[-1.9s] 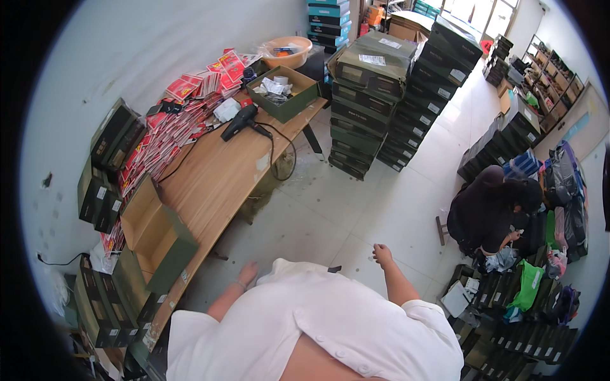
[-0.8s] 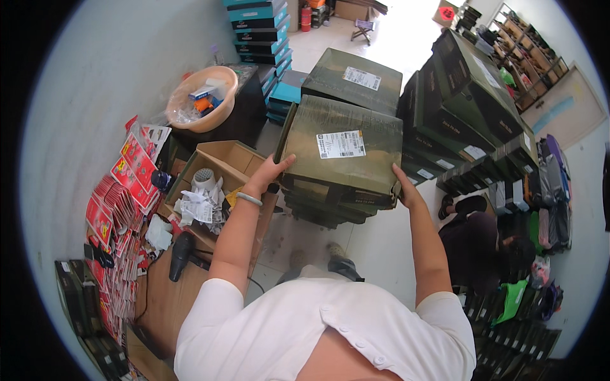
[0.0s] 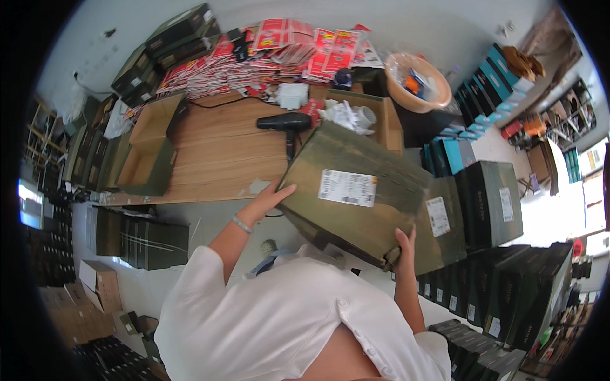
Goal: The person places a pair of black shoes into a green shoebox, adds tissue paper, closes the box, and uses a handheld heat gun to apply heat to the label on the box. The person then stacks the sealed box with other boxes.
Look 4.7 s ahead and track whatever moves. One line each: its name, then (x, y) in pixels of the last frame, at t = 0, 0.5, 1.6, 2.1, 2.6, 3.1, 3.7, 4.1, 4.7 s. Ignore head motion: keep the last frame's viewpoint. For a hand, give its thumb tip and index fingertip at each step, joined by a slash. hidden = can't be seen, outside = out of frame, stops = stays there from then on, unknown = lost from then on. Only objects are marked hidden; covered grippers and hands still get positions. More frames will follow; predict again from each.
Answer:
worn green shoebox with shipping label: (351, 193) (207, 183) (228, 138) (235, 141) (220, 98) stops
black shoe: hidden hidden hidden hidden (201, 126) (218, 144) (232, 89) (248, 100) (225, 103)
white patterned tissue paper: hidden hidden hidden hidden hidden hidden (226, 146) (239, 154) (135, 140)
left hand: (295, 187)/(293, 177) (187, 214)/(191, 214) (227, 173)/(233, 179) (187, 156)/(198, 158) (156, 109)/(168, 106) (190, 165)/(194, 162) (207, 152)/(210, 146) (221, 157)/(223, 149) (92, 160)/(92, 157)
right hand: (398, 231)/(410, 218) (246, 162)/(251, 168) (267, 119)/(286, 109) (274, 150)/(271, 161) (259, 79)/(262, 77) (247, 159)/(246, 135) (244, 116)/(258, 109) (256, 127)/(274, 120) (236, 129)/(251, 113)

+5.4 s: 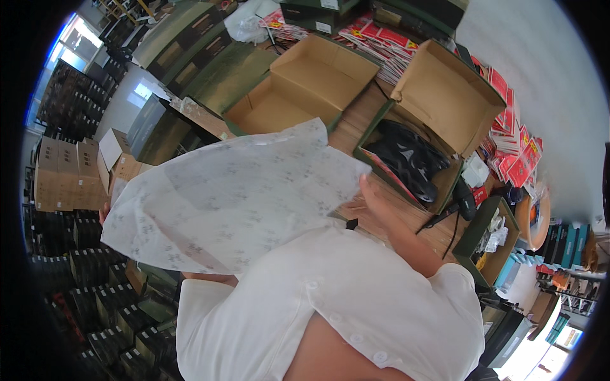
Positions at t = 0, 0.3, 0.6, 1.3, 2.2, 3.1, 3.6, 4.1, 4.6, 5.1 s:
white patterned tissue paper: (234, 200) (209, 179) (254, 133) (304, 93) (297, 80) (318, 62) (314, 92) (308, 106) stops
left hand: (113, 219)/(109, 204) (123, 187)/(124, 177) (161, 149)/(162, 144) (232, 144)/(243, 138) (266, 122)/(273, 122) (255, 88)/(263, 87) (255, 128)/(255, 130) (251, 143)/(251, 144) (259, 147)/(280, 131) (277, 136)/(276, 110)
right hand: (354, 182)/(358, 172) (326, 133)/(326, 136) (346, 48)/(347, 53) (378, 58)/(378, 60) (276, 145)/(299, 126) (325, 127)/(322, 110) (309, 166)/(308, 159) (296, 178)/(295, 179) (294, 171)/(307, 145) (299, 156)/(325, 137)

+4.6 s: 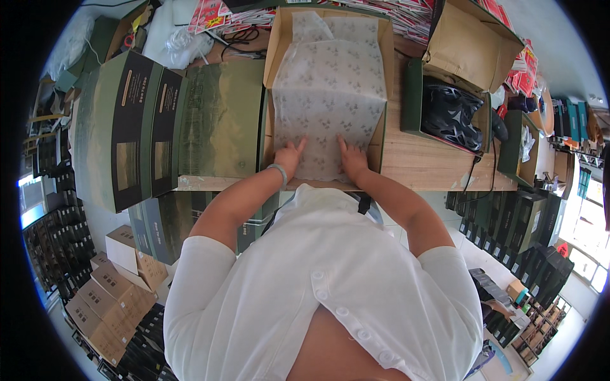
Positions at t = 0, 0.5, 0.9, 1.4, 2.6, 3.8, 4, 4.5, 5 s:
green shoebox without shipping label: (326, 98) (326, 98) (326, 98) (326, 98) (327, 104) (325, 103) (326, 105) (330, 108) (331, 112)
black shoe: (450, 119) (450, 119) (450, 119) (450, 119) (446, 120) (309, 153) (309, 159) (310, 174) (320, 175)
left hand: (288, 167)/(300, 138) (302, 145)/(279, 117) (294, 129)/(279, 110) (298, 127)/(281, 103) (321, 189)/(323, 179) (324, 183)/(328, 177) (323, 186)/(329, 181) (322, 196)/(328, 192) (320, 197)/(321, 178)
right hand: (341, 169)/(339, 137) (339, 154)/(354, 120) (341, 139)/(357, 114) (345, 135)/(360, 112) (446, 147)/(454, 114) (329, 168)/(320, 129) (329, 175)/(320, 136) (325, 184)/(314, 155) (326, 170)/(321, 151)

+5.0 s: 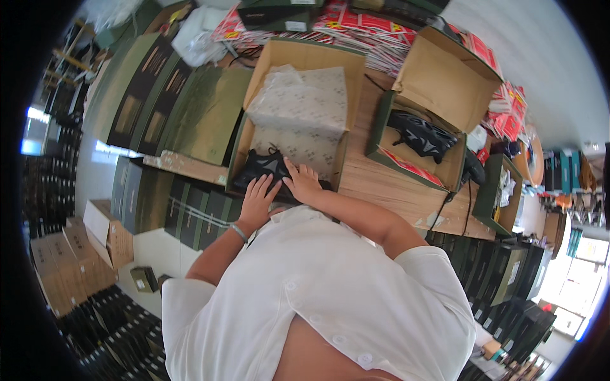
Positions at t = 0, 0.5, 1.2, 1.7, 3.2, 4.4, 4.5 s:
black shoe: (274, 175) (283, 181) (282, 180) (283, 181) (285, 184) (292, 185) (292, 185)
black shoe: (422, 134) (412, 131) (414, 129) (413, 110) (290, 142) (297, 149) (296, 149)
flat red packet: (412, 168) (412, 168) (412, 168) (412, 168) (412, 168) (382, 103) (364, 108)
left hand: (275, 201)/(278, 182) (276, 205)/(275, 189) (277, 206)/(275, 191) (283, 205)/(281, 191) (282, 204)/(280, 190) (291, 162)/(291, 143) (292, 162)/(291, 143)
right hand: (286, 178)/(286, 161) (429, 143)/(437, 124) (422, 147)/(431, 131) (427, 137)/(449, 126) (299, 152)/(303, 132) (404, 133)/(404, 129) (387, 128)/(387, 122)

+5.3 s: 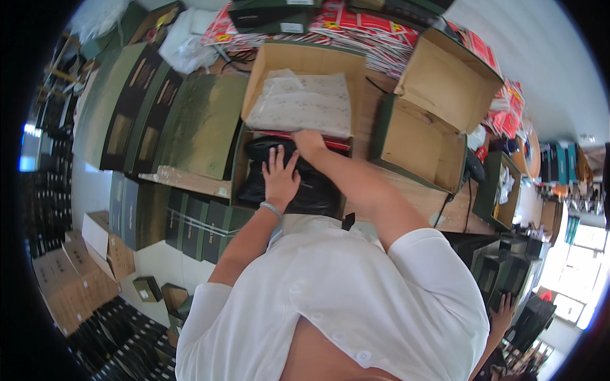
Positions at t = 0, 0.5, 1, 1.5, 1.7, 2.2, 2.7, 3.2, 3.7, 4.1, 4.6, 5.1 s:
green shoebox without shipping label: (299, 129) (299, 129) (299, 129) (299, 129) (299, 129) (299, 129) (299, 129) (299, 129) (297, 131) (304, 121) (297, 152) (302, 151)
white patterned tissue paper: (300, 103) (300, 103) (300, 103) (296, 112) (300, 104) (290, 176) (291, 175) (291, 167) (293, 168) (293, 168) hidden hidden
left hand: (296, 172)/(295, 152) (282, 173)/(285, 152) (282, 173)/(286, 154) (294, 172)/(295, 153) (296, 174)/(294, 154) (244, 154)/(259, 162) (240, 197)/(233, 180) (265, 212)/(258, 205) (235, 199)/(231, 194) (241, 198)/(240, 196) (221, 180)/(238, 178) (249, 182)/(251, 181)
right hand: (298, 146)/(298, 143) (383, 167)/(383, 155) (344, 142)/(343, 129) (332, 93)/(335, 90) (325, 86)/(328, 83) (316, 223)/(307, 205) (321, 225)/(318, 217) (303, 229)/(315, 214) (349, 141)/(361, 136) (356, 115)/(354, 116) (357, 171)/(358, 160) (349, 182)/(356, 172)

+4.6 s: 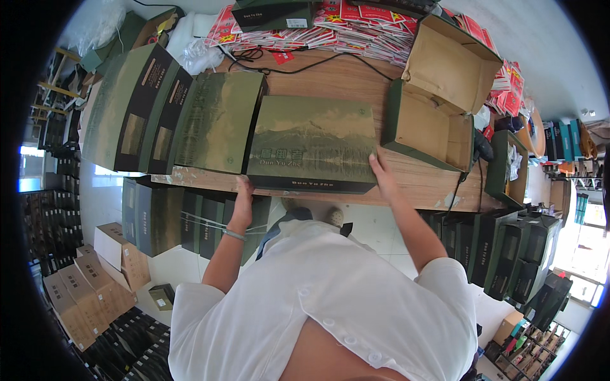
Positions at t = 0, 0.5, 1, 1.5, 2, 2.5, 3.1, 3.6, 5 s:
worn green shoebox with shipping label: (440, 97) (440, 97) (440, 97) (440, 97) (428, 95) (423, 99) (420, 132) (428, 136) (420, 142)
green shoebox without shipping label: (312, 143) (316, 142) (316, 117) (271, 104) (267, 112) stops
left hand: (239, 176)/(254, 174) (267, 176)/(267, 176) (260, 161)/(277, 163) (293, 190)/(297, 182) (361, 157)/(350, 151) (366, 141)/(363, 138) (363, 140)/(361, 137) (379, 138)/(370, 137) (378, 128)/(371, 132)
right hand: (373, 155)/(372, 146) (365, 168)/(371, 159) (332, 173)/(350, 150) (256, 171)/(247, 156) (475, 92)/(482, 94) (480, 93)/(477, 94) (475, 139)/(468, 135) (481, 137)/(464, 137) (471, 154)/(457, 152)

